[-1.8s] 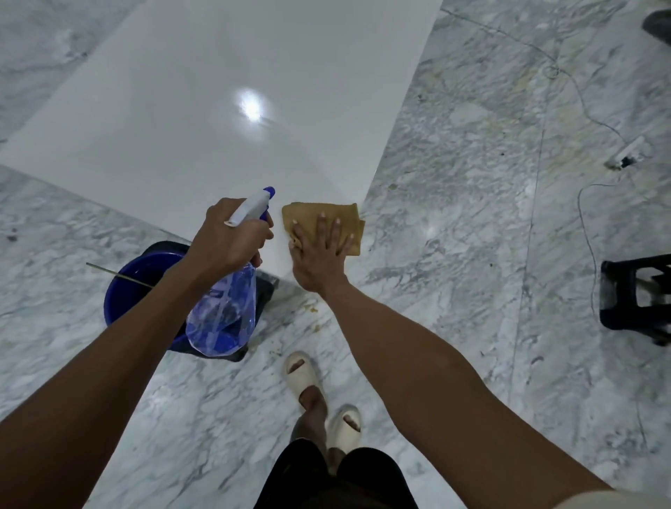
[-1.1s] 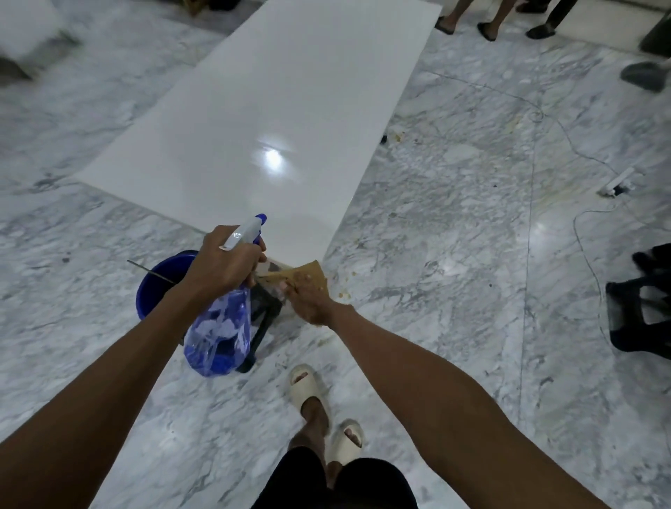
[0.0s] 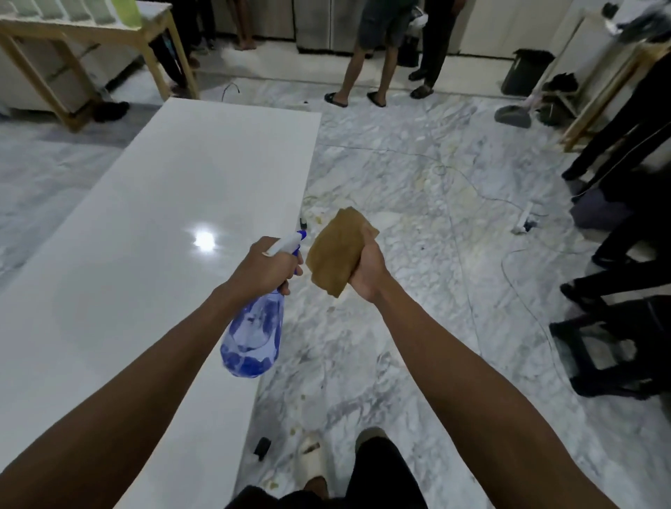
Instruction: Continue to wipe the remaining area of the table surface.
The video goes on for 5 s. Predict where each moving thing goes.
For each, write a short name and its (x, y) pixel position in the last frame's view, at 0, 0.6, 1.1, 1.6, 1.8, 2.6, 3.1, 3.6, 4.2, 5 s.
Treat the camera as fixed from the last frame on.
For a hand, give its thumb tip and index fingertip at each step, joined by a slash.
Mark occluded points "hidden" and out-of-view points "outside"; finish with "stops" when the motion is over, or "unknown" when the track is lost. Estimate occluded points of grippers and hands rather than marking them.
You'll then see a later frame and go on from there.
blue spray bottle: (260, 315) (319, 166) (315, 129) (305, 101) (309, 103) (315, 133) (309, 157) (301, 192) (276, 210) (248, 334)
brown cleaning cloth: (338, 251) (361, 124) (343, 102) (339, 122) (327, 94) (311, 117) (305, 138) (297, 174) (292, 192) (272, 268)
left hand: (293, 248)/(294, 268) (335, 129)/(339, 138) (325, 100)/(327, 108) (315, 79)/(312, 89) (315, 81)/(315, 91) (318, 115)/(319, 119) (313, 138)/(313, 141) (303, 168)/(304, 174) (282, 183)/(281, 189) (254, 294)/(258, 296)
right hand: (363, 226)/(337, 236) (380, 102)/(358, 114) (356, 83)/(339, 94) (340, 105)/(337, 118) (322, 91)/(324, 98) (304, 128)/(300, 122) (297, 150)/(293, 144) (290, 182)/(285, 183) (280, 208)/(277, 200) (256, 291)/(254, 276)

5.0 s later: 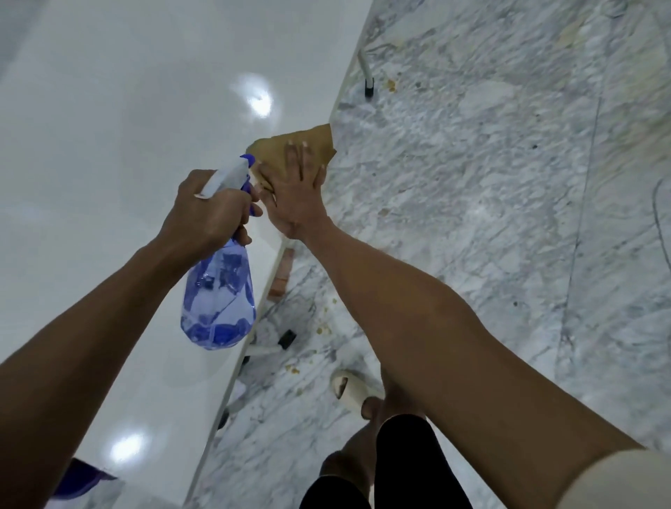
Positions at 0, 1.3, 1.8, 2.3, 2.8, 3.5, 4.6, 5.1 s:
blue spray bottle: (222, 270) outside outside outside outside outside outside outside
brown cleaning cloth: (292, 155) (205, 379) (165, 477) outside outside outside outside outside
left hand: (236, 205)/(248, 206) outside outside outside outside outside outside outside
right hand: (264, 189)/(265, 164) (170, 418)/(178, 383) outside/(138, 477) outside outside outside outside outside

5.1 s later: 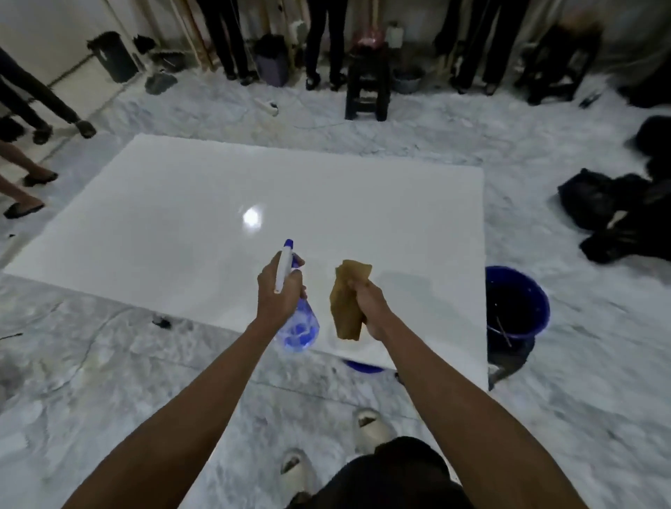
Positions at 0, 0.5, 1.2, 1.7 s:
blue spray bottle: (294, 306) (342, 296) (356, 282) (354, 282)
brown cleaning cloth: (348, 299) (427, 285) (416, 304) (414, 308)
left hand: (294, 273)/(301, 268) (345, 274)/(353, 266) (355, 267)/(361, 255) (369, 277)/(344, 248)
right hand: (348, 283)/(342, 284) (426, 292)/(418, 277) (395, 321)/(399, 303) (386, 325)/(398, 302)

